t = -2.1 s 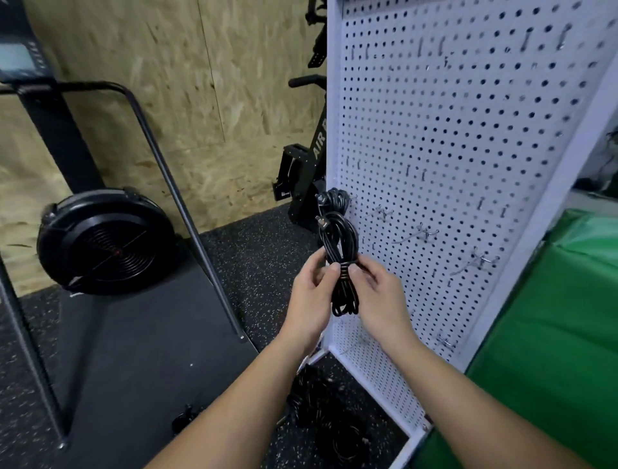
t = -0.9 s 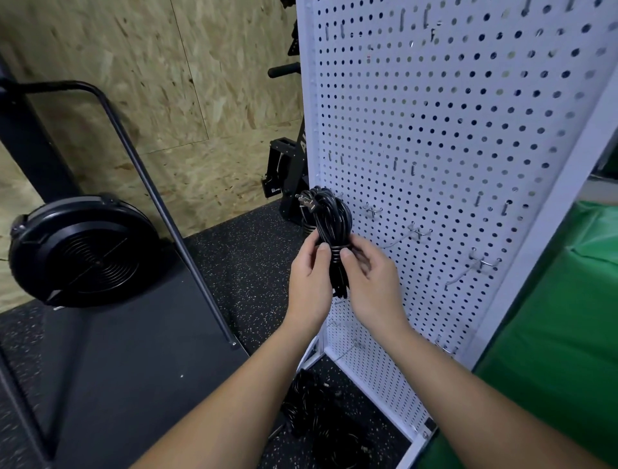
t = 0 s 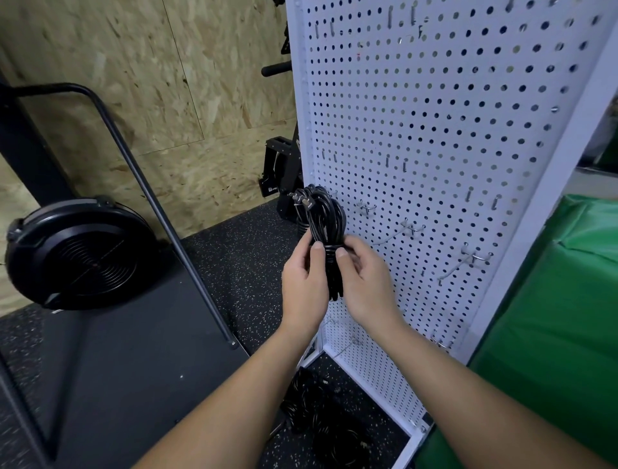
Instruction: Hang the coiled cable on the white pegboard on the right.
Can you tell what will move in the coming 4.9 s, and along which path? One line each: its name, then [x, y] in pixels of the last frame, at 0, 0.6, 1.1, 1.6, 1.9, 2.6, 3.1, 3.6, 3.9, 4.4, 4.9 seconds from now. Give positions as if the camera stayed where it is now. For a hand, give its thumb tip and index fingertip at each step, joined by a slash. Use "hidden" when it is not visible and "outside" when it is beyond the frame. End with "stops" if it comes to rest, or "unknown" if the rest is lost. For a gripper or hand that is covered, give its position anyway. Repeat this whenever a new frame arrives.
bundled black power cable: [329, 244] [335, 237] [340, 236] [348, 242] [340, 237] stops
bundled black power cable: hidden hidden hidden hidden [177, 442] [177, 442] [178, 447] [235, 396] [321, 356] [363, 288] [385, 264]
left hand: [318, 245]/[329, 227] [327, 246]/[336, 227] [329, 240]/[341, 233] [334, 240]/[340, 239] [293, 319]/[295, 306] [177, 464]/[173, 456] [183, 451]/[173, 458] [232, 394]/[228, 387] [309, 350]/[311, 344] [347, 272]/[357, 275] [369, 246]/[385, 257]
right hand: [341, 248]/[331, 237] [347, 250]/[342, 230] [349, 250]/[338, 234] [354, 262]/[365, 257] [314, 312]/[313, 306] [201, 450]/[201, 441] [197, 462]/[197, 447] [248, 394]/[241, 388] [330, 362]/[326, 351] [378, 294]/[375, 274] [395, 268]/[399, 252]

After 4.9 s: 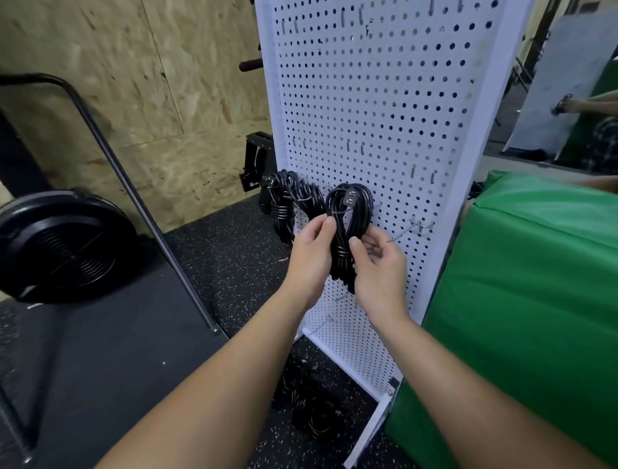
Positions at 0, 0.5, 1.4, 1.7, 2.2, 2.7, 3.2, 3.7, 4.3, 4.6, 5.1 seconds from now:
bundled black power cable: [190, 407] [190, 407] [197, 410] [208, 409] [272, 379] [335, 338] [380, 269] [392, 266] [391, 276] stops
left hand: [333, 220]/[347, 230] [332, 254]/[336, 243] [198, 415]/[189, 425] [216, 411]/[209, 417] [262, 370]/[265, 378] [321, 330]/[330, 334] [364, 251]/[382, 271] [378, 247]/[389, 251] [289, 375]/[291, 370] [267, 385]/[262, 384] [259, 370]/[259, 379]
right hand: [355, 238]/[358, 224] [355, 273]/[368, 254] [204, 404]/[216, 392] [222, 412]/[219, 403] [274, 381]/[276, 368] [341, 341]/[341, 325] [391, 272]/[400, 259] [400, 301]/[413, 283] [312, 369]/[305, 363] [297, 379]/[290, 372] [274, 378]/[269, 367]

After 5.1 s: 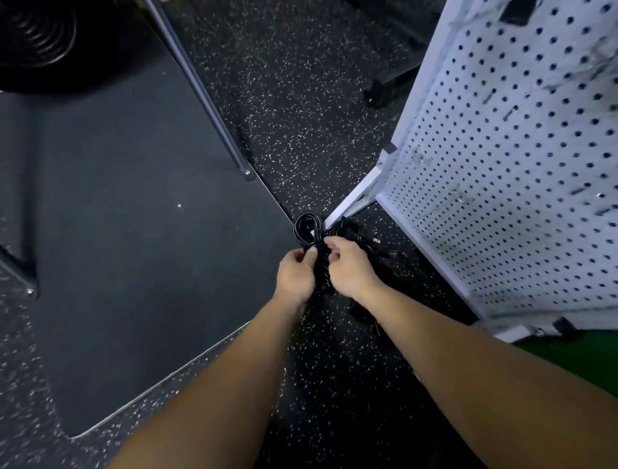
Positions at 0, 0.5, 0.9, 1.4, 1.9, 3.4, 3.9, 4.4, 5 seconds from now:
bundled black power cable: [314, 247] [349, 281] [567, 376] outside outside outside stops
small coiled black cable: hidden hidden hidden hidden hidden [411, 316] [419, 234] [433, 211] [440, 211]
left hand: [315, 245]/[310, 252] [350, 280]/[340, 273] [564, 382]/[556, 363] outside outside [393, 334]/[388, 315] [395, 230]/[410, 218] [415, 206]/[414, 201] [376, 309]/[359, 290]
right hand: [335, 259]/[327, 240] [366, 296]/[374, 260] [593, 418]/outside outside outside [443, 336]/[446, 313] [441, 273]/[456, 247] [447, 245]/[466, 222] [393, 317]/[403, 274]

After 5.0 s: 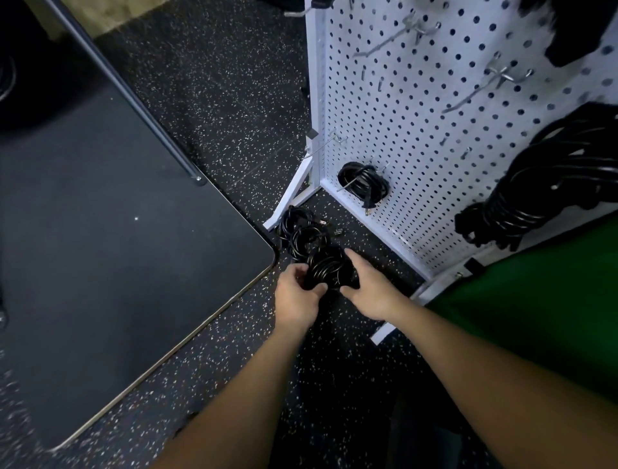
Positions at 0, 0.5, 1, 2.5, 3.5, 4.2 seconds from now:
small coiled black cable: [329, 268] [326, 278] [311, 244] [313, 159] stops
small coiled black cable: hidden [334, 308] hidden [333, 272] [305, 207] [275, 43]
left hand: [325, 284]/[309, 269] [313, 284]/[305, 279] [294, 242]/[291, 235] [318, 274]/[307, 271] [284, 200]/[277, 209] [236, 34]/[245, 47]
right hand: [340, 288]/[347, 248] [344, 285]/[345, 268] [329, 257]/[331, 232] [342, 275]/[354, 258] [341, 213]/[342, 189] [321, 63]/[305, 70]

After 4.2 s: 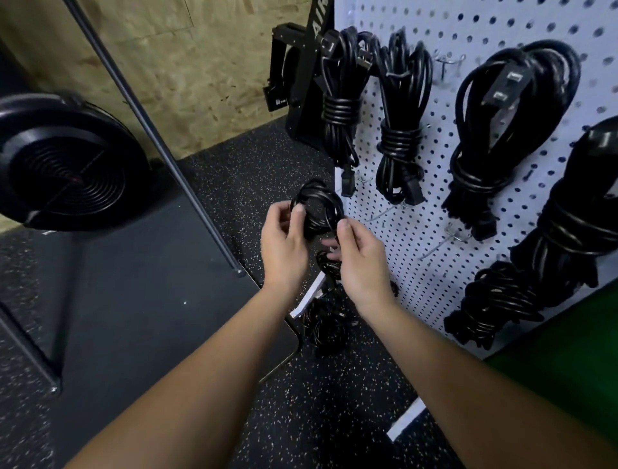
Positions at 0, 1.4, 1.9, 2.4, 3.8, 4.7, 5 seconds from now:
small coiled black cable: [318, 208] [344, 196] stops
small coiled black cable: [328, 334] [328, 329] [333, 335] [348, 314] [390, 221] stops
small coiled black cable: [317, 314] [317, 314] [317, 314] hidden hidden [321, 320] [328, 332]
left hand: [297, 206]/[300, 210] [319, 338]/[311, 336] [317, 343]/[318, 339] [318, 316]/[326, 308] [342, 262]/[345, 255] [308, 319]/[307, 319] [311, 328]/[314, 323]
right hand: [346, 223]/[335, 222] [334, 328]/[350, 314] [348, 340]/[351, 331] [364, 331]/[368, 313] [379, 284]/[373, 285] [331, 321]/[337, 310] [342, 339]/[342, 325]

